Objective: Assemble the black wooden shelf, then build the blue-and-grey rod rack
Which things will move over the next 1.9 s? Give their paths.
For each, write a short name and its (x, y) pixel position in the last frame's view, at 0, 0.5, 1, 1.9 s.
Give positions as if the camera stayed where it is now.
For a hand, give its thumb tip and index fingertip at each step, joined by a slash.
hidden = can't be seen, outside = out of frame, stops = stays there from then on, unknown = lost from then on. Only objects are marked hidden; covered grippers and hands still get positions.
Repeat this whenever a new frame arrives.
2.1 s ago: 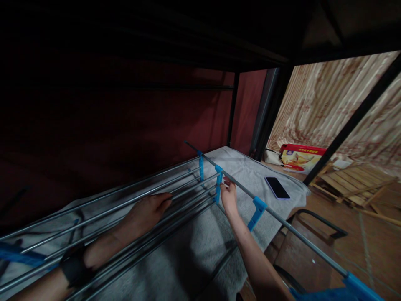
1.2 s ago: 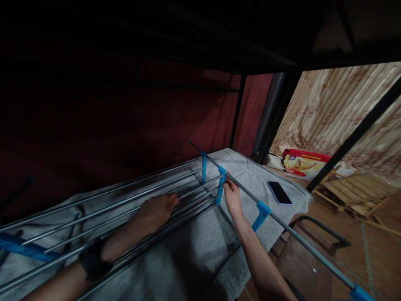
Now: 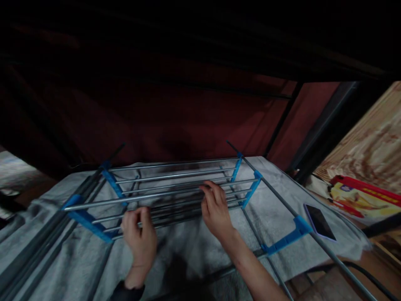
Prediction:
grey metal rod: (169, 192) (181, 191) (184, 192) (189, 193)
left hand: (148, 210)/(151, 212) (78, 213)/(71, 204) (75, 206)/(76, 195) unknown
right hand: (207, 201)/(198, 188) (150, 202)/(137, 197) (88, 208)/(87, 208) (93, 214)/(89, 214)

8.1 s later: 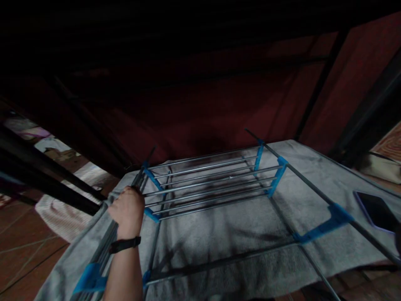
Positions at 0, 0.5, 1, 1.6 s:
grey metal rod: (213, 181) (213, 181) (213, 181) (205, 183)

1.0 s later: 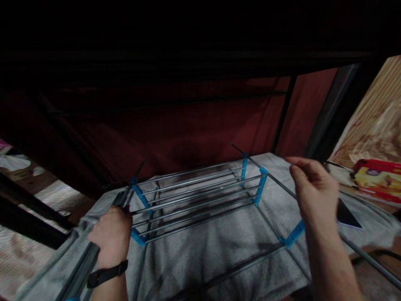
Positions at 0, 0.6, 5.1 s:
grey metal rod: (200, 193) (198, 195) (198, 185)
left hand: (126, 208)/(118, 217) (116, 216)/(120, 219) unknown
right hand: (291, 166)/(288, 161) (193, 202)/(190, 197) (263, 185)/(265, 178)

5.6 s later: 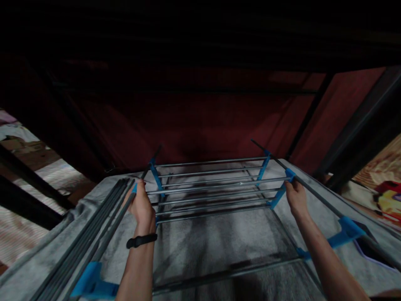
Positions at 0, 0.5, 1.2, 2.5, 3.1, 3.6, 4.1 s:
blue-and-grey rod rack frame: (214, 215) (203, 222) (214, 222) (205, 219) stops
left hand: (143, 181)/(144, 185) (117, 191)/(120, 195) (135, 185)/(138, 189) unknown
right hand: (286, 181)/(284, 181) (272, 187)/(271, 187) (285, 189)/(283, 188) (273, 192)/(270, 183) (275, 257)/(271, 242) (290, 267)/(292, 256) (289, 263)/(291, 267)

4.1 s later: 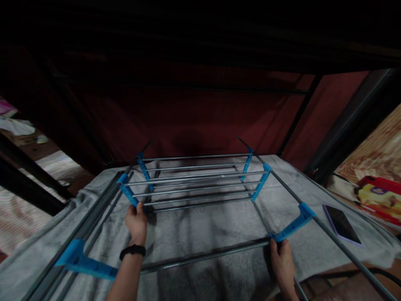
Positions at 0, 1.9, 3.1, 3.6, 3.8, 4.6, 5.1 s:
grey metal rod: hidden hidden hidden (222, 206) (222, 224) (205, 241) (209, 246)
right hand: (273, 241)/(276, 245) (271, 240)/(273, 247) (272, 239)/(271, 241) (273, 240)/(272, 241) (274, 241)/(273, 238) (258, 242)/(255, 237) (258, 240)/(255, 238)

